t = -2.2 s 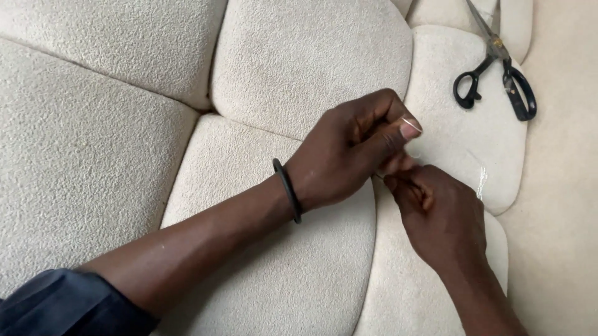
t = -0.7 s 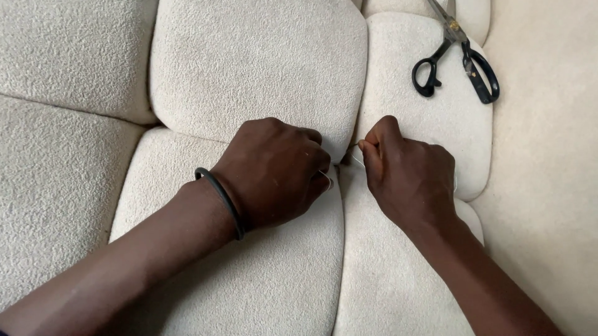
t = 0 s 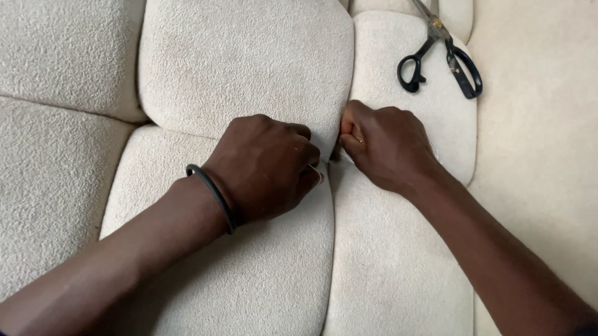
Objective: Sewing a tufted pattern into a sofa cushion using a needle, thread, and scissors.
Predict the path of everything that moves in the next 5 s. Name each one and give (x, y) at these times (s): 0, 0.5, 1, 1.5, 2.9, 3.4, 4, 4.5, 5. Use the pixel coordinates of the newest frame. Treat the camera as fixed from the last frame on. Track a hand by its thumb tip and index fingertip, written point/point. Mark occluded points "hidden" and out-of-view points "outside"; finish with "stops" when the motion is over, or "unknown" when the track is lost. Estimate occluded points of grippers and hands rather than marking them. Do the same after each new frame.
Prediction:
curved metal needle: (342, 142) (342, 145) (347, 140) (353, 134) (339, 137) (340, 134) (339, 135) (343, 132) (344, 133)
white thread: (320, 174) (349, 159) (366, 143) (350, 153) (326, 154) (353, 134) (331, 152) stops
left hand: (317, 167)/(299, 174) (321, 167)/(302, 172) (326, 178)/(333, 182) (330, 178)/(301, 191) (329, 180)/(306, 184) (331, 178)/(304, 188) (324, 178)/(313, 184) (320, 162)/(302, 167) (306, 150)/(288, 153)
right hand: (347, 135)/(351, 134) (349, 136)/(355, 138) (350, 143)/(351, 131) (365, 138)/(376, 144) (349, 137)/(349, 136) (355, 132)/(362, 137) (350, 134)/(349, 135) (364, 128)/(372, 143) (366, 132)/(376, 146)

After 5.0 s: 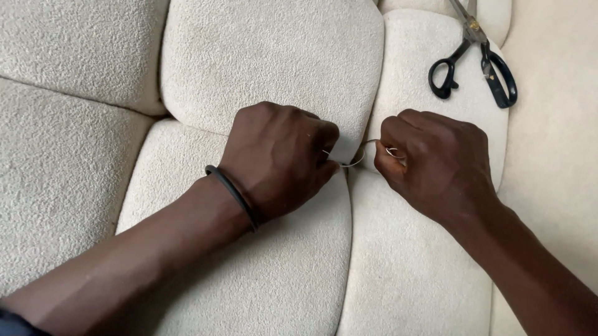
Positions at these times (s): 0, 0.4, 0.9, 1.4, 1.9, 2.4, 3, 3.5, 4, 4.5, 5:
curved metal needle: (368, 142) (365, 149) (363, 149) (361, 148) (358, 152) (356, 150) hidden hidden hidden hidden hidden
white thread: (353, 163) (348, 157) (346, 162) (356, 162) (353, 165) (354, 162) (360, 160) (367, 158) (461, 168) (370, 157) (362, 159)
left hand: (328, 158)/(309, 160) (346, 153)/(331, 160) (346, 157)/(332, 168) (353, 227)/(322, 209) (350, 206)/(323, 204) (354, 208)/(330, 195) (370, 234)/(336, 205) (376, 238)/(339, 211) (376, 237)/(342, 203) stops
right hand: (392, 143)/(403, 158) (391, 143)/(395, 170) (377, 143)/(382, 153) (378, 125)/(381, 139) (376, 132)/(382, 142) (365, 143)/(376, 148) (365, 120)/(366, 129) (367, 124)/(373, 145) (364, 122)/(363, 139) (366, 124)/(378, 137) (369, 127)/(374, 135)

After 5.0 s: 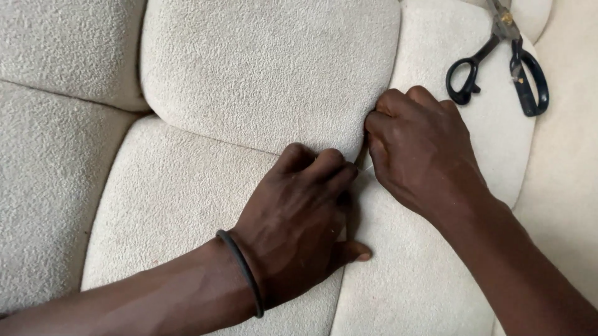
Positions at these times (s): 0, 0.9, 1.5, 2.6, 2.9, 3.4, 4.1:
white thread: (364, 171) (478, 190) (471, 187) (473, 185) (474, 186) (476, 187) (479, 191)
left hand: (372, 265)/(338, 224) (379, 266)/(349, 208) (375, 268)/(341, 210) (368, 276)/(338, 216) (344, 182)/(354, 157) (359, 287)/(343, 222) (377, 273)/(349, 200)
right hand: (374, 136)/(380, 145) (374, 137)/(375, 146) (370, 136)/(375, 134) (374, 134)/(377, 144) (374, 147)/(370, 155) (381, 139)/(378, 135) (376, 132)/(376, 132)

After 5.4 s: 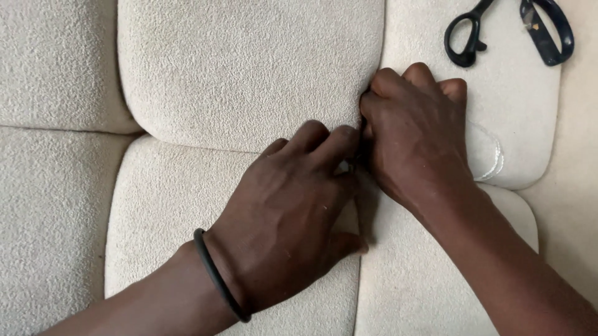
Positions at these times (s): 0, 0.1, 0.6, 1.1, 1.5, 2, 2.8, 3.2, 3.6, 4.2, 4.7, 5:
curved metal needle: hidden hidden hidden hidden hidden hidden (361, 182) (369, 187) (376, 192) (389, 201) hidden hidden
white thread: (495, 159) (495, 164) (498, 166) (384, 152) (434, 156) (454, 157) (440, 199) (518, 298) (500, 163) (386, 158) (428, 189) (449, 226)
left hand: (363, 234)/(353, 194) (355, 194)/(351, 177) (385, 181)/(389, 156) (342, 186)/(335, 197) (347, 175)/(340, 182) (356, 175)/(348, 146) (340, 117)/(316, 61) (437, 315)/(427, 256) (362, 155)/(361, 186) (365, 160)/(383, 196) (387, 174)/(398, 145) (387, 223)/(373, 223)
right hand: (371, 125)/(367, 133) (369, 126)/(367, 137) (368, 127)/(370, 136) (398, 173)/(404, 122) (364, 200)/(361, 170) (359, 181)/(358, 178) (367, 218)/(360, 227) outside outside (397, 195)/(389, 172) (419, 194)/(393, 191) (423, 252)/(397, 238)

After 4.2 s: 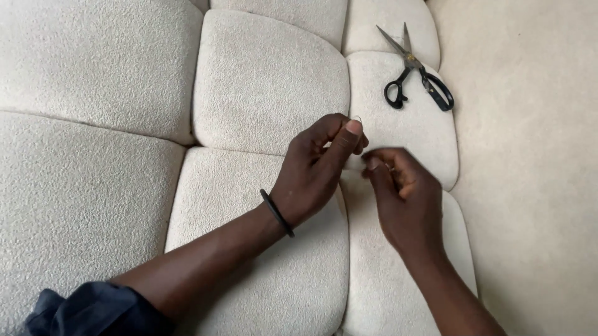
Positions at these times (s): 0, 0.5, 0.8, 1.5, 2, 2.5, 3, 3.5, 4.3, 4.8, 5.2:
curved metal needle: (364, 166) hidden hidden hidden hidden (386, 192) (361, 171) (343, 156) (348, 162) (361, 164) (378, 176)
white thread: (361, 131) (383, 150) (399, 180) (392, 156) (394, 159) (403, 188) (410, 166) (368, 185) (368, 186) (356, 174) (387, 175)
left hand: (354, 115)/(362, 143) (362, 135)/(366, 130) (365, 192)/(356, 196) (373, 194)/(352, 200) (363, 188)/(356, 193) (372, 194)/(363, 190) (367, 230)/(365, 232) (384, 224)/(380, 222) (385, 224)/(380, 227) (392, 209)/(402, 206) (397, 222)/(405, 222)
right hand: (369, 161)/(363, 149) (380, 156)/(366, 158) (386, 186)/(371, 187) (407, 163)/(405, 135) (371, 185)/(367, 172) (387, 197)/(387, 203) (433, 143)/(415, 117) (348, 147)/(356, 138) (386, 166)/(374, 170) (388, 159)/(390, 173) (392, 191)/(393, 201)

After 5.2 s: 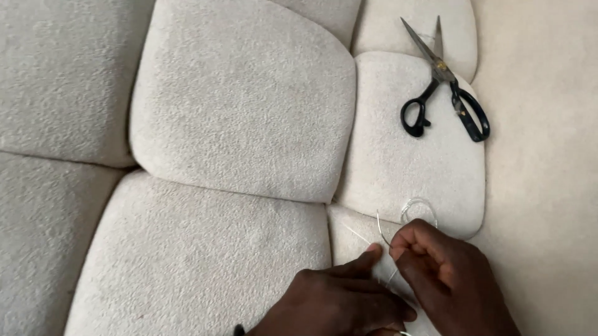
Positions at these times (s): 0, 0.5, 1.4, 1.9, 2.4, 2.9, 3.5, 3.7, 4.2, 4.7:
curved metal needle: (380, 230) (377, 229) (337, 227) (335, 228) (331, 216) (336, 220) hidden hidden hidden hidden
white thread: (392, 238) (389, 243) (369, 265) (370, 266) (344, 252) (342, 253) (347, 252) (375, 249) (402, 241) (381, 226)
left hand: (400, 329)/(410, 322) (402, 334)/(406, 331) outside outside outside outside (322, 210)/(272, 227) (329, 227)/(307, 268) (324, 227)/(325, 275) (311, 216)/(299, 258)
right hand: (395, 254)/(395, 265) (391, 249)/(393, 261) (351, 230)/(355, 243) (349, 229)/(357, 243) (343, 229)/(358, 238) (349, 230)/(354, 231) (349, 229)/(368, 250) (349, 229)/(369, 248) (369, 236)/(380, 246) (375, 241)/(379, 252)

